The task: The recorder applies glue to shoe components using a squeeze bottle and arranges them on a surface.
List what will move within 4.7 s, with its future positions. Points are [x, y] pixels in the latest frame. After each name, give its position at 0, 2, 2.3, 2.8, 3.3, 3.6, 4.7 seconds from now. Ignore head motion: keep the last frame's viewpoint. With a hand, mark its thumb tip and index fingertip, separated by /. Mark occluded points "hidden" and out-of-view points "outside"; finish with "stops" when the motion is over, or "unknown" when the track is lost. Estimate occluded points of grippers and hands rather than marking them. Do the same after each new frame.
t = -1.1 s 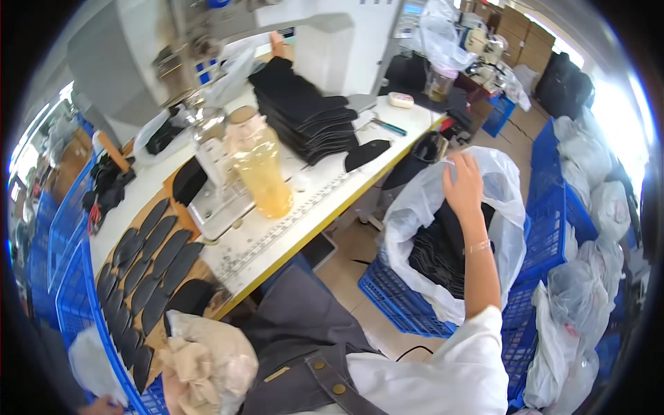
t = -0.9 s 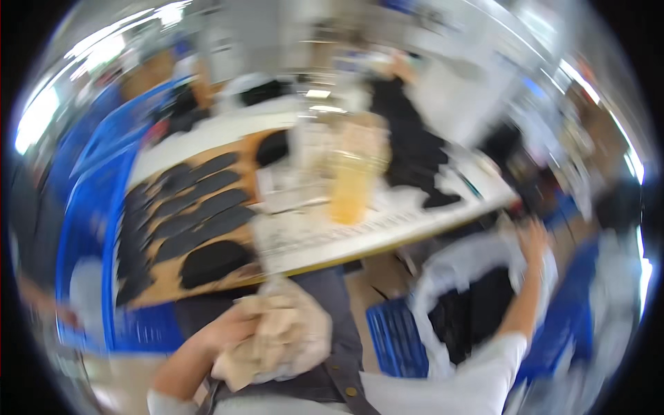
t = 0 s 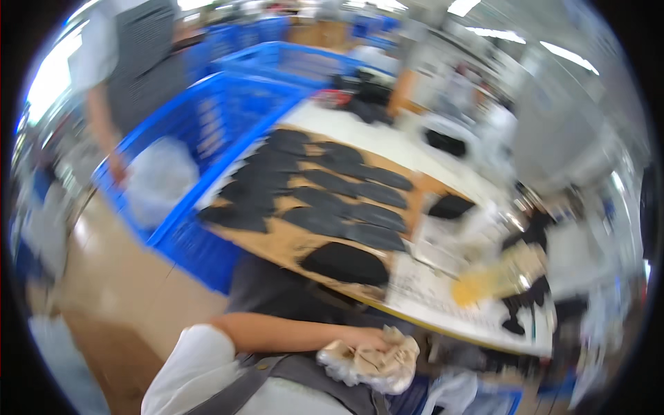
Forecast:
handful of beige fabric scraps: [379, 359] [387, 355] [382, 354] [385, 360] [386, 359] [390, 360] [429, 366]
thin clear plastic bag: [342, 365] [390, 378] [387, 376] [392, 382] [393, 383] [395, 385] [435, 393]
translucent bag of beige scraps: hidden [486, 408] [488, 409] [498, 411] outside outside outside
left hand: [401, 352]/[405, 358] [400, 356]/[396, 359] [394, 354]/[390, 358] [398, 361]/[395, 366] [405, 358]/[405, 363] [408, 361]/[409, 364] [448, 364]/[450, 370]
right hand: [456, 398]/[460, 398] outside [476, 406]/[481, 403] outside unknown

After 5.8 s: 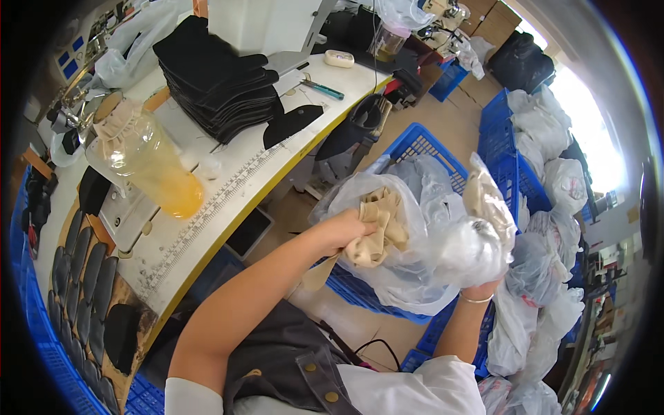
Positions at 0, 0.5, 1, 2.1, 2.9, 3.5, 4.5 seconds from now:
thin clear plastic bag: [477, 233] [434, 225] [291, 279] [280, 330] [301, 291] [269, 271] [281, 264]
bundle of beige fabric pieces: [488, 202] [447, 215] [325, 270] hidden [306, 325] [263, 247] [248, 232]
left hand: [377, 218]/[378, 218] [350, 216]/[350, 206] [265, 286]/[246, 253] [259, 309]/[270, 294] [245, 288]/[253, 280] [232, 260]/[246, 265] [244, 276]/[251, 283]
right hand: [506, 246]/[493, 220] [446, 254]/[477, 214] [345, 297]/[349, 253] [286, 315]/[290, 309] [339, 241]/[314, 236] [324, 244]/[309, 243] [348, 187]/[346, 187]

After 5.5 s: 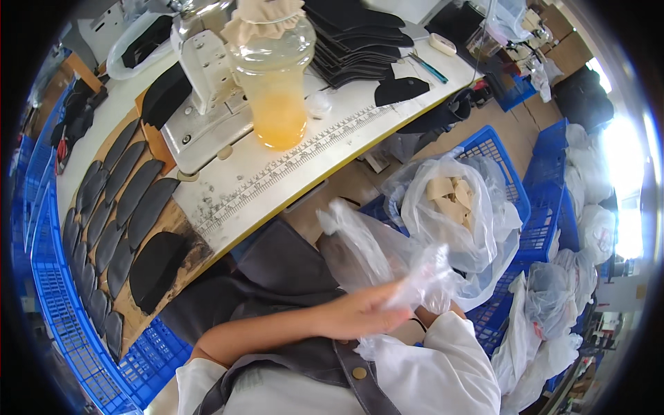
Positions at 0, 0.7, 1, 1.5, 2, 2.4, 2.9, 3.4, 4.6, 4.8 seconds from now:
thin clear plastic bag: [389, 270] [399, 267] [386, 263] [391, 268] [397, 273] [395, 273] [395, 269] [348, 273] [375, 267] [375, 267]
translucent bag of beige scraps: [451, 211] [451, 211] [451, 211] [451, 211] [451, 211] [451, 211] [451, 211] [451, 211] [451, 211] [445, 195]
bundle of beige fabric pieces: hidden hidden hidden hidden hidden hidden hidden hidden [467, 240] [461, 213]
left hand: [406, 308]/[420, 277] [445, 318]/[459, 276] [446, 329]/[458, 294] [338, 247]/[335, 221] [311, 240]/[319, 216] [297, 241]/[305, 222] [305, 241]/[312, 223] [205, 263]/[231, 264] [403, 223]/[400, 192] [412, 212]/[405, 206]

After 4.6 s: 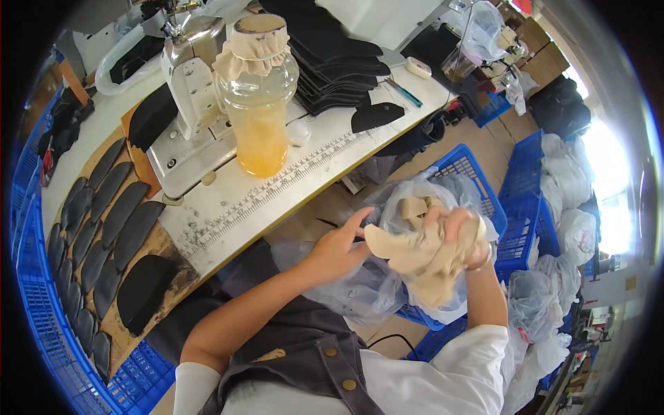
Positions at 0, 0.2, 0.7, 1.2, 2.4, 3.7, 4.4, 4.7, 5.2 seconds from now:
translucent bag of beige scraps: [415, 205] [410, 214] [416, 215] [413, 225] [418, 222] [425, 233] [480, 177] [469, 162] [469, 165]
bundle of beige fabric pieces: [431, 254] [426, 229] [423, 226] [430, 236] [432, 220] [422, 225] [465, 186] [458, 167] [462, 169]
beige fabric strip: hidden hidden hidden [388, 211] [391, 230] [358, 215] [323, 222] [326, 224] [329, 231]
left hand: [371, 243]/[367, 214] [381, 231]/[374, 226] [388, 236]/[384, 224] [370, 208]/[377, 217] [403, 233]/[394, 240] [371, 214]/[369, 229] [324, 209]/[333, 220] [315, 203]/[338, 201] [305, 218]/[332, 219]
right hand: [456, 260]/[439, 232] [443, 230]/[428, 206] [432, 238]/[427, 218] [433, 246]/[426, 225] [432, 208]/[429, 196] [483, 251]/[492, 221] [510, 169]/[513, 167] [469, 169]/[481, 162] [356, 229]/[353, 210]

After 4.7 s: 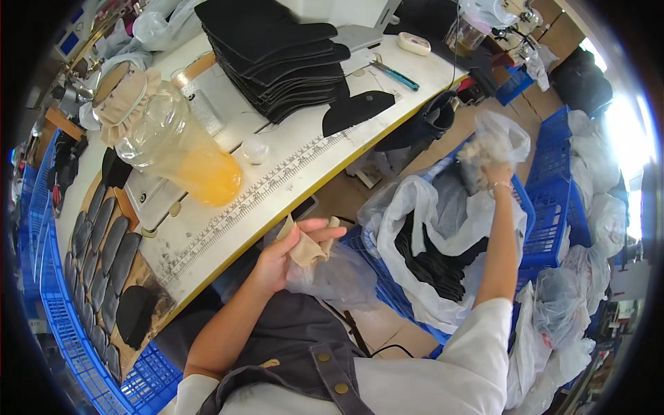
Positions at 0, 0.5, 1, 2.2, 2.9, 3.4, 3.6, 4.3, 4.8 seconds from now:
thin clear plastic bag: [334, 278] [334, 278] [334, 278] [312, 263] [309, 263] [306, 270] [331, 289] [322, 294] [446, 315]
beige fabric strip: [307, 245] [309, 255] [318, 259] hidden hidden hidden hidden hidden hidden
left hand: [292, 223]/[322, 217] [276, 244]/[309, 242] [279, 245]/[307, 240] [292, 276]/[301, 273] [293, 278]/[302, 276] [299, 300]/[310, 290] [324, 311]/[330, 288] [316, 278]/[324, 258] [261, 253]/[254, 236]
right hand: [492, 159]/[505, 151] [346, 247]/[341, 227] [373, 237]/[367, 235] [366, 149]/[368, 145] [364, 152]/[364, 147] [373, 254]/[365, 214] [319, 323]/[313, 301] [313, 311]/[314, 277] [436, 322]/[449, 313]

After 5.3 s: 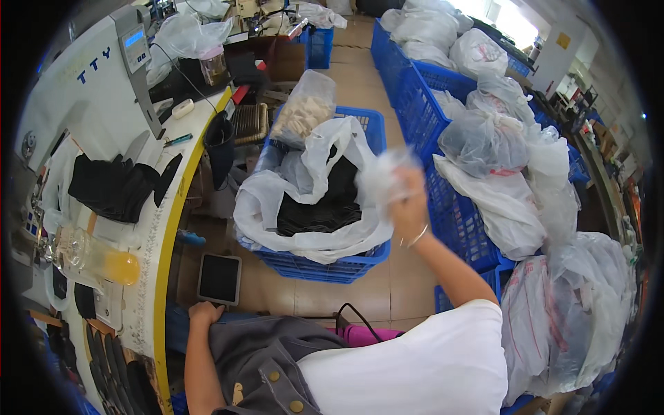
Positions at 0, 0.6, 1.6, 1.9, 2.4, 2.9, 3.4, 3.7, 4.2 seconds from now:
bottle of yellow glue: [91, 257] [91, 257] [91, 257] [94, 263] [117, 344] [106, 300] [88, 343] hidden hidden
thin clear plastic bag: [386, 182] [386, 137] hidden hidden hidden hidden hidden hidden hidden
left hand: [223, 307]/[208, 310] [234, 309]/[224, 315] [175, 365]/[174, 379] [175, 379]/[160, 375] [143, 326]/[126, 316] [153, 360]/[143, 335] [167, 414]/[155, 412] outside outside
right hand: [394, 188]/[395, 171] [378, 164]/[379, 160] [207, 204]/[191, 201] [121, 273]/[106, 242] [172, 346]/[145, 324] [122, 280]/[114, 249] [85, 305]/[78, 300] [103, 412]/[69, 354] outside/[87, 400]

